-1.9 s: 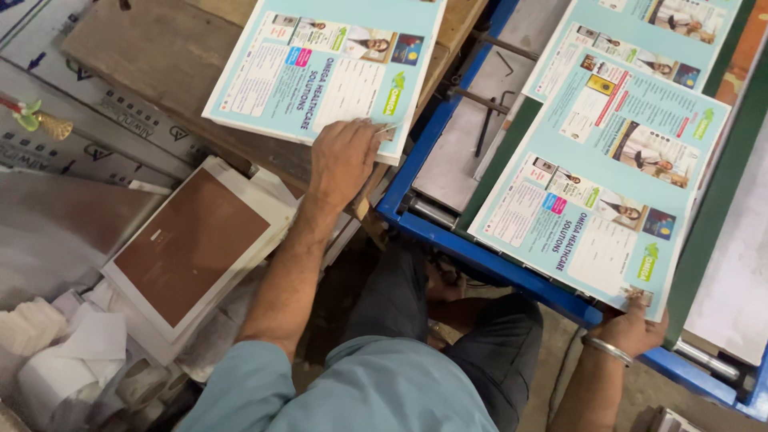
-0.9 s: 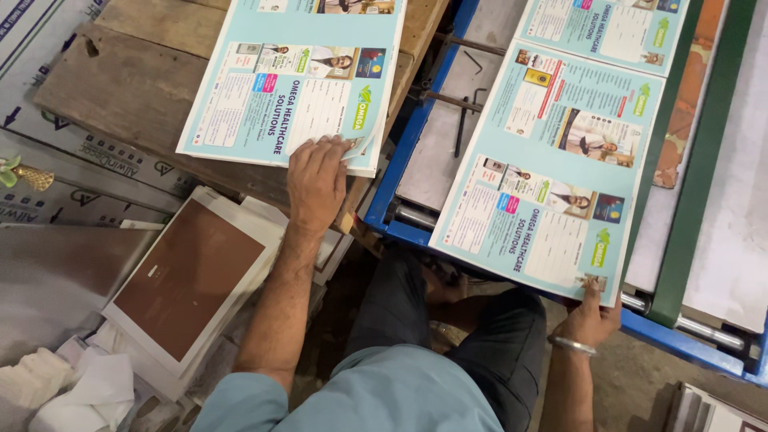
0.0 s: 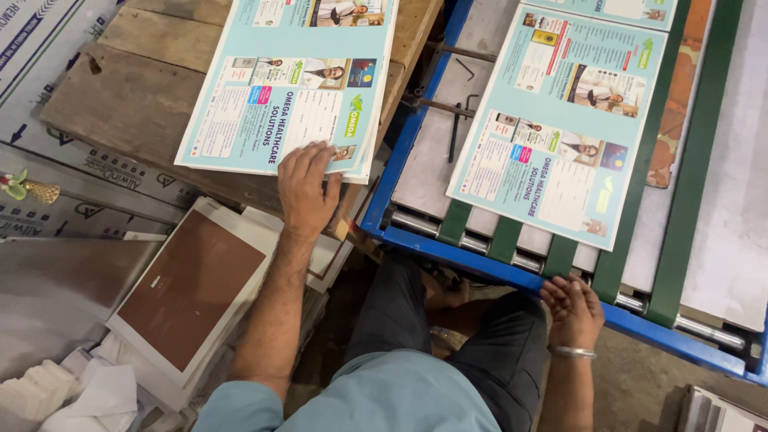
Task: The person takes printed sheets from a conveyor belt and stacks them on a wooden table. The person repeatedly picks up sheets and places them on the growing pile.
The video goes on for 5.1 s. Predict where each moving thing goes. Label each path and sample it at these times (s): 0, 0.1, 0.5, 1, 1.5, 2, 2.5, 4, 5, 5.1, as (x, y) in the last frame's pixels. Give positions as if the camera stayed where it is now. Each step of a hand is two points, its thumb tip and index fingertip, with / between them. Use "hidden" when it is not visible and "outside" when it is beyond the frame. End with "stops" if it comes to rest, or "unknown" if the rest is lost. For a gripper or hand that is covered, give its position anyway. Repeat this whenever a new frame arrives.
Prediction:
light blue printed sheet: (294, 74) (294, 74) (276, 94) (421, 160) (563, 213) (519, 279) (507, 310) (480, 402) stops
light blue printed sheet: hidden hidden hidden (234, 166) (234, 166) (234, 166) (234, 166) (234, 166) outside outside
left hand: (341, 165)/(335, 136) (340, 168)/(334, 139) (311, 143)/(311, 137) (444, 285)/(441, 244) (339, 204)/(329, 182) (331, 231)/(318, 210) (320, 261)/(309, 239) (271, 369)/(256, 345) outside/(242, 403) outside/(232, 414)
right hand: (579, 264)/(571, 258) (571, 271)/(563, 265) (531, 266)/(521, 257) (511, 250)/(517, 241) (615, 300)/(641, 292) (562, 372)/(577, 360) (559, 378)/(571, 366) outside/(507, 431) outside outside

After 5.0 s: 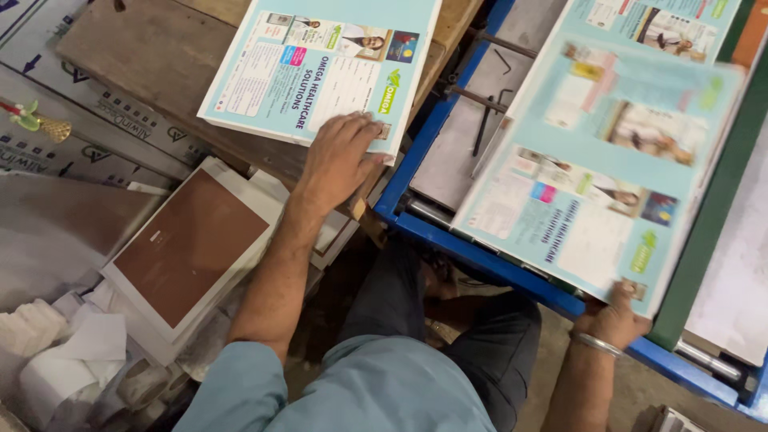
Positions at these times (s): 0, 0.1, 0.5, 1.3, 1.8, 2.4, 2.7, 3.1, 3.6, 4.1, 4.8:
light blue printed sheet: (600, 168) (599, 185) (565, 218) (531, 254) (538, 240) stops
light blue printed sheet: (324, 60) (324, 60) (324, 60) (324, 60) (324, 60) (324, 60) (324, 60) (239, 261) (402, 306) (489, 390) (449, 424)
left hand: (385, 155)/(380, 125) (378, 147)/(374, 128) (367, 188)/(358, 159) (322, 218)/(326, 196) (304, 245)/(299, 222) (278, 282)/(267, 259) (260, 292)/(259, 268) (299, 375)/(317, 355) (281, 398)/(269, 352) (217, 380)/(214, 366) (225, 408)/(220, 399)
right hand: (625, 271)/(643, 261) (630, 283)/(647, 273) (591, 323)/(603, 313) (558, 357)/(570, 346) (549, 367)/(541, 356) (514, 419)/(511, 405) (496, 425)/(491, 409) outside/(397, 408) outside outside outside

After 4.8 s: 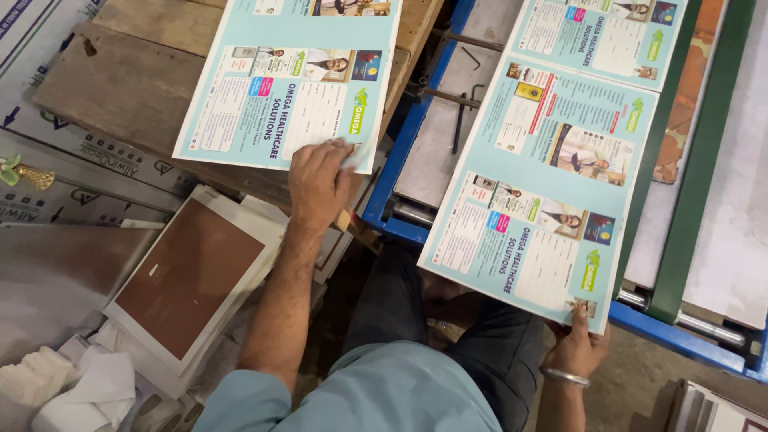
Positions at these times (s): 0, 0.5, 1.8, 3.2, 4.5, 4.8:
light blue printed sheet: (540, 192) (547, 181) (570, 160) stops
light blue printed sheet: (292, 72) (292, 72) (338, 209) (498, 403) (477, 426) (477, 426)
left hand: (346, 160)/(346, 141) (344, 193)/(333, 169) (402, 377)/(410, 345) (281, 384)/(278, 368) outside outside
right hand: (585, 299)/(592, 289) (590, 299)/(596, 292) (444, 390)/(435, 356) outside outside outside

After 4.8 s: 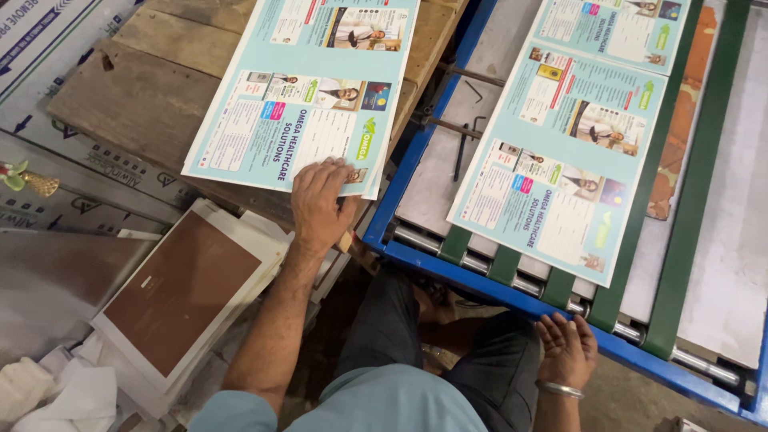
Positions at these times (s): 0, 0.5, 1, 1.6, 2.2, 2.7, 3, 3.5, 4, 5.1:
light blue printed sheet: (306, 82) (285, 121) (439, 221) (516, 333) (476, 398) (456, 414) (452, 428) (456, 418) stops
light blue printed sheet: hidden hidden (259, 135) (259, 135) (259, 135) (259, 135) (259, 135) (259, 135) (259, 135) outside
left hand: (355, 189)/(349, 166) (322, 222)/(333, 199) (364, 328)/(353, 281) (278, 336)/(281, 314) (235, 375)/(229, 352) (207, 421)/(197, 395) outside outside outside outside
right hand: (576, 311)/(579, 304) (504, 334)/(498, 317) (514, 354)/(521, 342) outside outside outside outside outside outside outside

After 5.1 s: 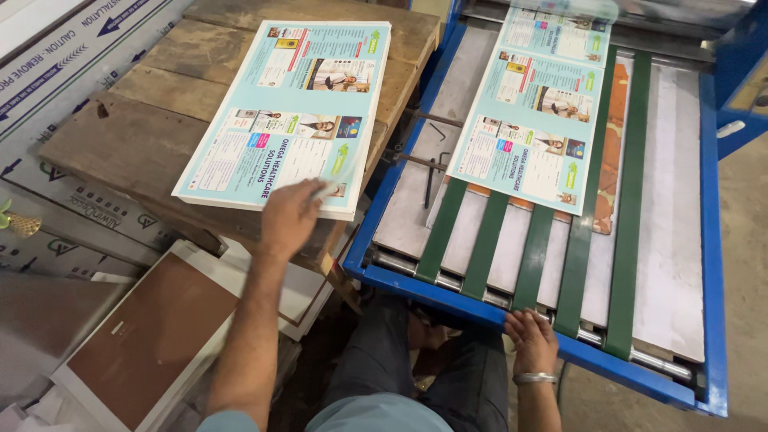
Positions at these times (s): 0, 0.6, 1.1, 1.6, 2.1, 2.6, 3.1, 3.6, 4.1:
light blue printed sheet: (292, 114) (406, 214) (469, 301) (457, 298) (459, 304) stops
light blue printed sheet: hidden (207, 201) (207, 201) (207, 201) (207, 201) (207, 201) (207, 201) (194, 284) (365, 368)
left hand: (317, 195)/(319, 180) (386, 329)/(382, 290) (284, 281)/(277, 257) (265, 294)/(257, 271) (243, 322)/(234, 298) (221, 362)/(209, 336) (199, 404)/(190, 378) outside outside
right hand: (527, 301)/(523, 295) (480, 318)/(484, 307) (514, 406)/(526, 398) (506, 382)/(523, 368) (489, 394)/(484, 379) outside/(459, 419) outside outside outside

